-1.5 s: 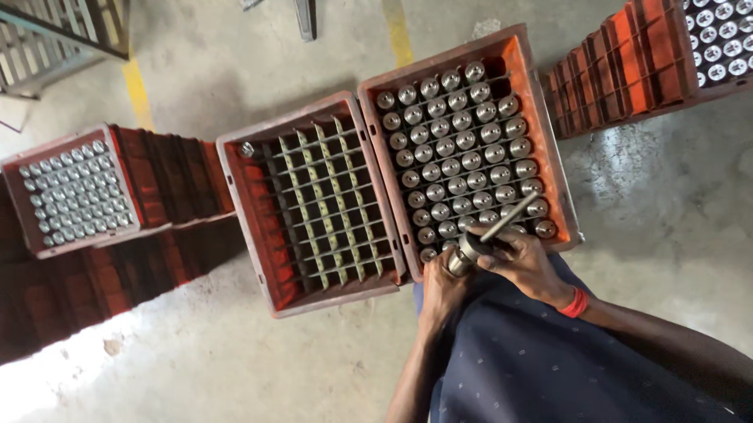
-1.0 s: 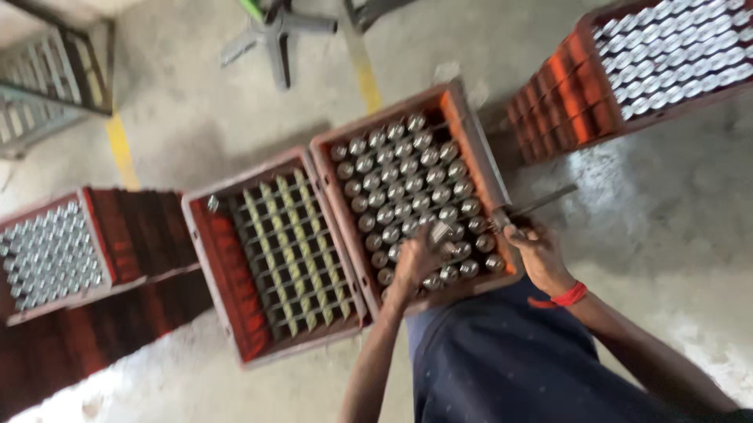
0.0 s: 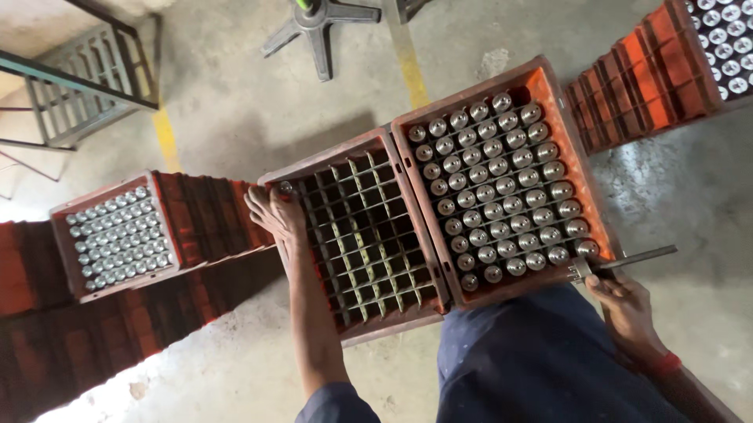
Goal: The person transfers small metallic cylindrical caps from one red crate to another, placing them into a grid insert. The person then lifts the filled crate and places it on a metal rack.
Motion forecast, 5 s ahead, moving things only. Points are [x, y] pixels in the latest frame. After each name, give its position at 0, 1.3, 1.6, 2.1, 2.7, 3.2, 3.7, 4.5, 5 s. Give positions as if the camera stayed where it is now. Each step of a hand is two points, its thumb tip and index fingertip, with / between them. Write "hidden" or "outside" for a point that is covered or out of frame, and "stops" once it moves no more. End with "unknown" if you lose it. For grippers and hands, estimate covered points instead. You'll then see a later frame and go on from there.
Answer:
red crate filled with metal caps: [504, 188] [504, 188] [504, 188] [504, 188] [496, 182] [481, 180] [533, 222] [562, 260] [730, 161]
metal rod gauge tool: [624, 261] [575, 216] [638, 202] [625, 238] [542, 312] [532, 263] [618, 171] hidden hidden
small metal cylindrical cap: [286, 188] [519, 257] [502, 126] [528, 92] [528, 92] hidden hidden hidden hidden
left hand: [295, 185]/[275, 180] [525, 266]/[501, 240] [490, 138]/[478, 110] [474, 211]/[458, 193] [483, 312]/[478, 282] [483, 289]/[488, 274] [439, 254]/[406, 263] [480, 321]/[476, 318] [621, 198]/[601, 201]
right hand: [592, 281]/[588, 270] [557, 243]/[552, 232] [600, 220]/[597, 207] [595, 262]/[594, 252] [528, 291]/[510, 303] [505, 256]/[503, 264] [594, 193]/[616, 190] [632, 221]/[642, 214] outside

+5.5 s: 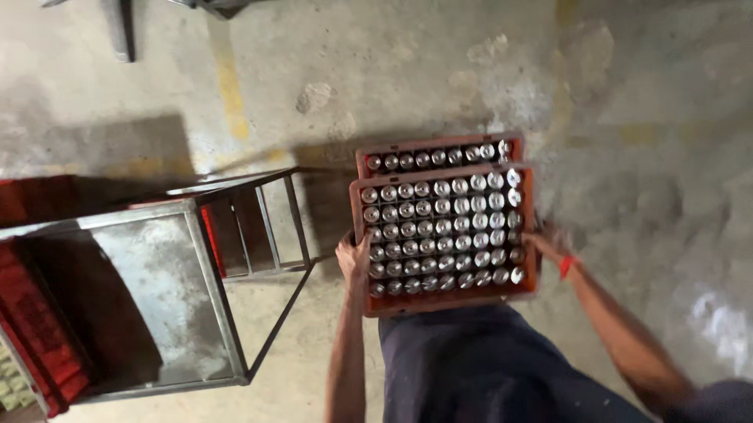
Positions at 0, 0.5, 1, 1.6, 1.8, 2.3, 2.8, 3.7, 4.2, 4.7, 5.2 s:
red crate filled with metal caps: [445, 239] [437, 238] [446, 229] [450, 203] [453, 205] [443, 210] [443, 229] [457, 202] [458, 205] [463, 208] [446, 214]
metal rod gauge tool: hidden hidden [542, 235] [547, 189] [547, 189] [537, 204] [530, 252] [544, 186] [549, 188] [554, 198] [571, 190]
left hand: [371, 226]/[358, 225] [363, 208]/[351, 210] [372, 203]/[355, 209] [374, 191]/[365, 193] [376, 202]/[363, 202] [372, 190]/[349, 191] [375, 187]/[357, 196] [377, 187]/[363, 193] [381, 195]/[370, 196] [384, 191]/[373, 187] [350, 216]/[329, 214]
right hand: [503, 226]/[507, 227] [500, 249]/[505, 250] [509, 231]/[521, 222] [521, 196]/[539, 185] [522, 196]/[534, 189] [506, 206]/[511, 208] [502, 250]/[510, 242] [523, 192]/[532, 186] [522, 194]/[534, 192] [528, 199]/[543, 196] [563, 163]/[562, 170]

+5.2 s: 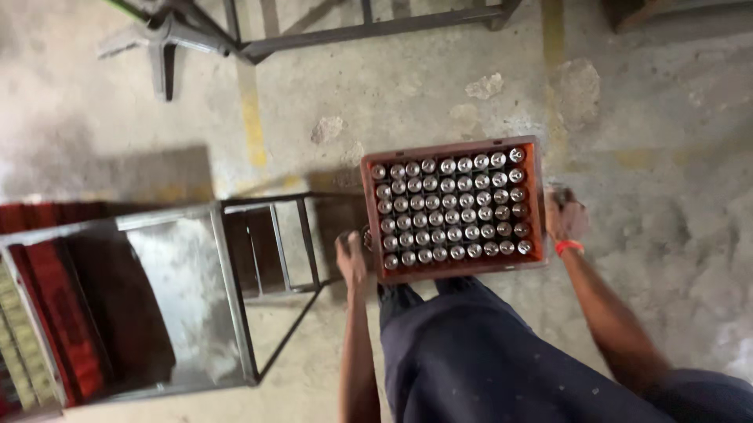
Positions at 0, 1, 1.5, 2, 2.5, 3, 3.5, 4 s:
red crate with empty grid insert: [38, 329] [38, 329] [38, 329] [104, 300] [233, 287] [242, 295] stops
metal rod gauge tool: [555, 202] [297, 395] [125, 332] [187, 308] [315, 325] [310, 326] outside [43, 401]
left hand: [354, 228]/[335, 229] outside/[276, 396] outside outside [149, 420]/[158, 412] outside outside outside
right hand: [545, 177]/[546, 185] [293, 408]/[303, 401] [95, 345]/[116, 321] [160, 322]/[192, 303] [293, 324]/[311, 326] [295, 309]/[315, 309] outside [39, 409]/[47, 400]

